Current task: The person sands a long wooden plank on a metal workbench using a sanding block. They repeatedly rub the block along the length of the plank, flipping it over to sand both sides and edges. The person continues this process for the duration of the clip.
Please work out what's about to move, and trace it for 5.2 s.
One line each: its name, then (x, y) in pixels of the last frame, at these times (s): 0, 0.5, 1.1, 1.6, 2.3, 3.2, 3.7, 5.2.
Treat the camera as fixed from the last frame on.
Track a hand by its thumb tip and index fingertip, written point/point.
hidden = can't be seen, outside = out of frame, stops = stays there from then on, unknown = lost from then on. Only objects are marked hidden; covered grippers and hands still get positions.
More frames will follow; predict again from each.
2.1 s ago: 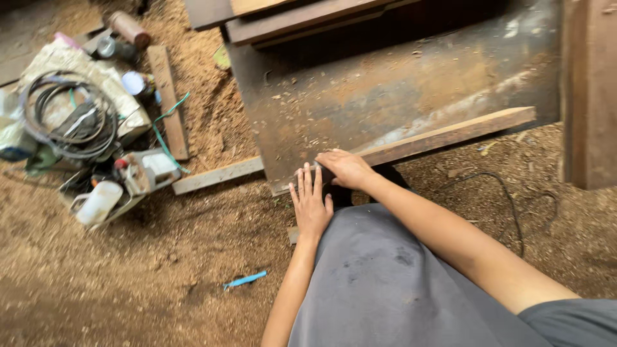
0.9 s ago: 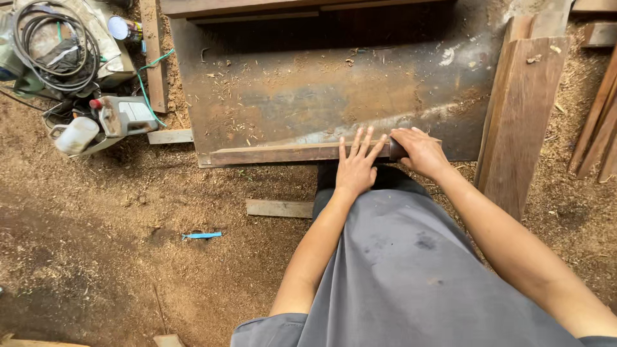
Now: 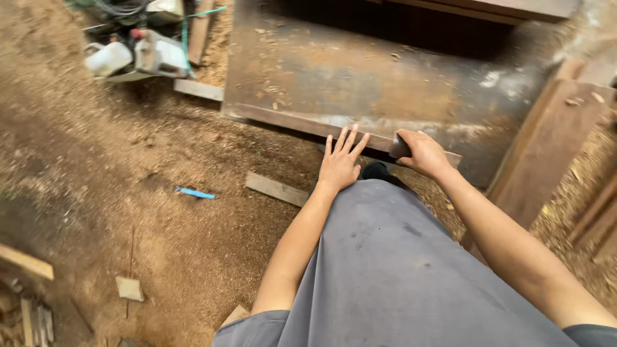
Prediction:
dark brown wooden plank: (345, 136) (330, 139) (342, 143) (347, 149) (339, 143) (332, 143) (345, 145) (358, 155)
dark sandpaper piece: (399, 147) (302, 134) (260, 129) (264, 137) (268, 134) (320, 143) (384, 155) (387, 113)
left hand: (357, 167)/(368, 134) (283, 169)/(277, 135) (241, 152)/(229, 119) (243, 148)/(232, 117) (246, 154)/(236, 121) (302, 167)/(291, 134) (341, 172)/(346, 137) (325, 151)/(334, 134)
right hand: (397, 163)/(397, 132) (300, 147)/(294, 120) (253, 139)/(245, 115) (257, 144)/(251, 119) (261, 144)/(256, 117) (321, 154)/(317, 133) (388, 164)/(383, 139) (374, 160)/(367, 145)

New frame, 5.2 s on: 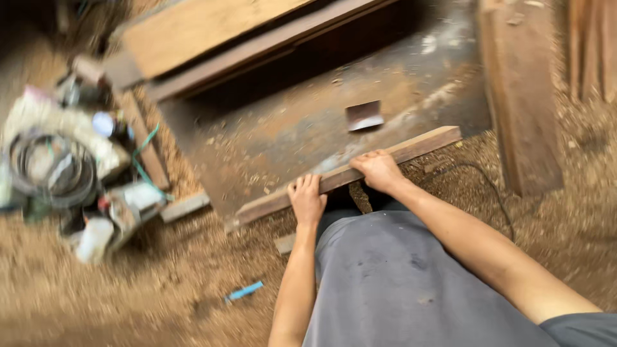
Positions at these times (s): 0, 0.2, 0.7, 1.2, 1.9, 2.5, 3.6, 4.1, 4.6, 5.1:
dark brown wooden plank: (349, 173) (362, 185) (462, 161) (480, 149) (513, 100) stops
light tan wooden plank: (222, 27) (222, 27) (222, 27) (222, 27) (222, 27) (222, 27) (222, 27) outside (248, 1) (311, 128)
left hand: (321, 194)/(319, 176) (339, 199)/(343, 178) (487, 170)/(548, 147) (511, 147)/(549, 141) (440, 114)/(449, 71) (268, 58)/(246, 22) (261, 33)/outside (261, 43)/outside (260, 47)/outside (307, 165)/(287, 115)
right hand: (369, 174)/(354, 165) (390, 190)/(379, 177) (500, 195)/(513, 179) (514, 182)/(560, 163) (448, 120)/(473, 79) (307, 40)/(297, 1) (284, 29)/outside (293, 23)/outside (310, 35)/outside (346, 150)/(324, 105)

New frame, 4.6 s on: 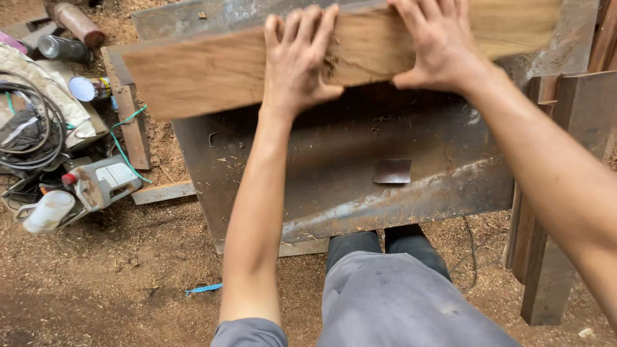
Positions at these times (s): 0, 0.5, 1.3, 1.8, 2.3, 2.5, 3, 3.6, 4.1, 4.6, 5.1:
dark sandpaper piece: (392, 172) (392, 172) (395, 174) (400, 169) (401, 220) (400, 216) (333, 220) (363, 226) (373, 233) (359, 227) (347, 228)
light tan wooden plank: (347, 50) (375, 198) (383, 229) (385, 227) (384, 233) (384, 236) (376, 234) (369, 239) (369, 244) (371, 241) (377, 237)
left hand: (337, 92)/(331, 9) (357, 228)/(349, 173) (372, 242)/(361, 218) (337, 239)/(346, 219) (351, 253)/(352, 229) (350, 260)/(340, 241) (302, 255)/(299, 235) (294, 253)/(295, 237) (293, 253)/(294, 239) (296, 252)/(298, 238) (305, 251)/(303, 236)
right hand: (402, 89)/(399, 12) (405, 224)/(394, 170) (395, 207)/(399, 183) (405, 195)/(409, 187) (399, 251)/(403, 241) (391, 248)/(397, 240) (323, 246)/(327, 238) (345, 241)/(352, 235) (370, 248)/(373, 239) (357, 240)/(361, 232) (350, 243)/(350, 237)

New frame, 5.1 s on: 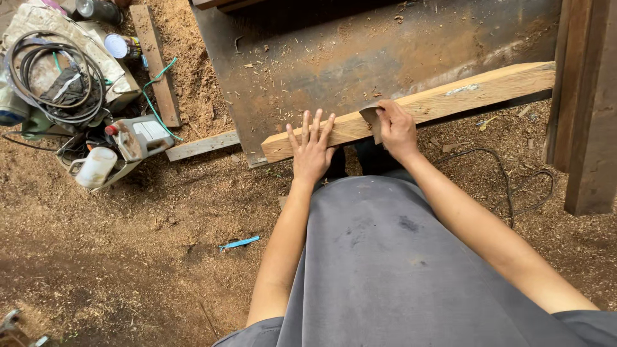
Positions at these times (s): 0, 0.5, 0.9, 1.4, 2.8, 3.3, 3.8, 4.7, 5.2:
dark sandpaper piece: (374, 121) (371, 115) (366, 124) (342, 129) (303, 143) (301, 136) (372, 114) (515, 82) (554, 69)
light tan wooden plank: (408, 111) (409, 108) (404, 104) (409, 104) (400, 113) (399, 114) (412, 108) (428, 108) (438, 109)
left hand: (333, 149)/(332, 116) (337, 154)/(324, 123) (327, 154)/(312, 128) (302, 154)/(294, 137) (288, 159)/(280, 128) (294, 161)/(285, 127) (326, 154)/(325, 117) (439, 131)/(448, 87) (434, 126)/(456, 88)
right hand: (381, 111)/(381, 106) (376, 126)/(374, 119) (372, 134)/(365, 116) (337, 149)/(333, 108) (292, 160)/(293, 154) (302, 141)/(310, 138) (371, 117)/(371, 118) (500, 84)/(502, 82) (534, 75)/(532, 74)

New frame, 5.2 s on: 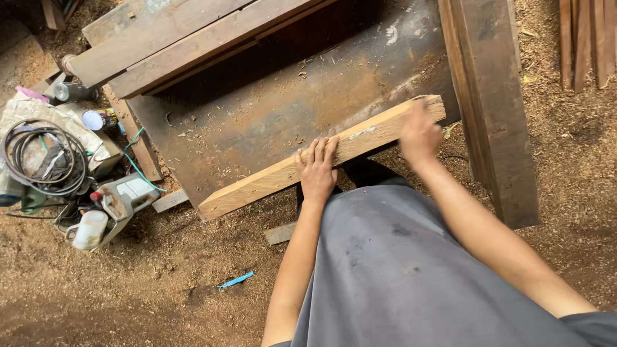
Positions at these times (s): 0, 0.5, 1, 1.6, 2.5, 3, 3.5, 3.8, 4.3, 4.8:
dark sandpaper piece: (418, 108) (380, 127) (347, 142) (332, 141) (302, 153) (297, 157) (284, 167) (275, 171) (230, 187) (215, 194)
light tan wooden plank: (326, 156) (325, 155) (322, 154) (313, 151) (320, 151) (319, 149) (311, 153) (307, 155) stops
left hand: (330, 170)/(334, 138) (337, 167)/(335, 136) (326, 175)/(306, 151) (317, 181)/(301, 156) (303, 191)/(295, 169) (307, 184)/(298, 165) (298, 194)/(287, 171) (291, 206)/(274, 177) (240, 221)/(228, 196) (222, 225)/(214, 202)
right hand: (402, 116)/(403, 113) (375, 130)/(378, 121) (356, 154)/(344, 129) (341, 157)/(324, 125) (313, 163)/(289, 138) (308, 168)/(289, 146) (298, 175)/(278, 156) (289, 178)/(268, 160) (248, 198)/(223, 179) (234, 201)/(212, 185)

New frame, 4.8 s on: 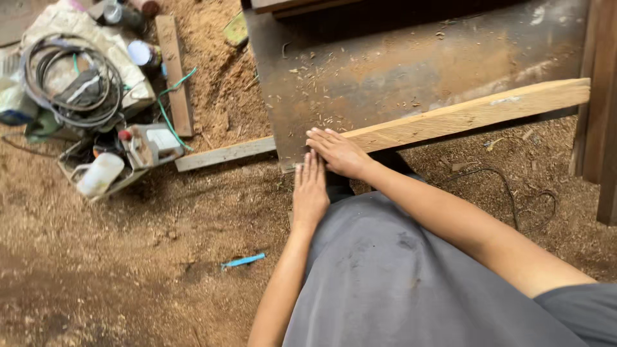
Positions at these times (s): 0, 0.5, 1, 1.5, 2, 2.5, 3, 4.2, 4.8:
dark sandpaper piece: (311, 149) (320, 151) (316, 158) (322, 153) (374, 141) (439, 131) (508, 104) (448, 111) (440, 111)
light tan wooden plank: (448, 120) (437, 123) (420, 129) (430, 136) (434, 130) (445, 132) (442, 123) (439, 116) (433, 119)
left hand: (320, 182)/(318, 154) (332, 187)/(326, 159) (325, 189)/(326, 162) (335, 189)/(333, 159) (393, 188)/(388, 149) (466, 172)/(455, 133) (522, 142)/(523, 110) (469, 150)/(466, 116) (455, 153)/(454, 119)
right hand: (329, 162)/(312, 138) (336, 165)/(321, 140) (333, 166)/(317, 146) (338, 163)/(324, 142) (388, 152)/(379, 128) (449, 138)/(439, 116) (523, 116)/(513, 90) (459, 123)/(451, 98) (450, 128)/(443, 98)

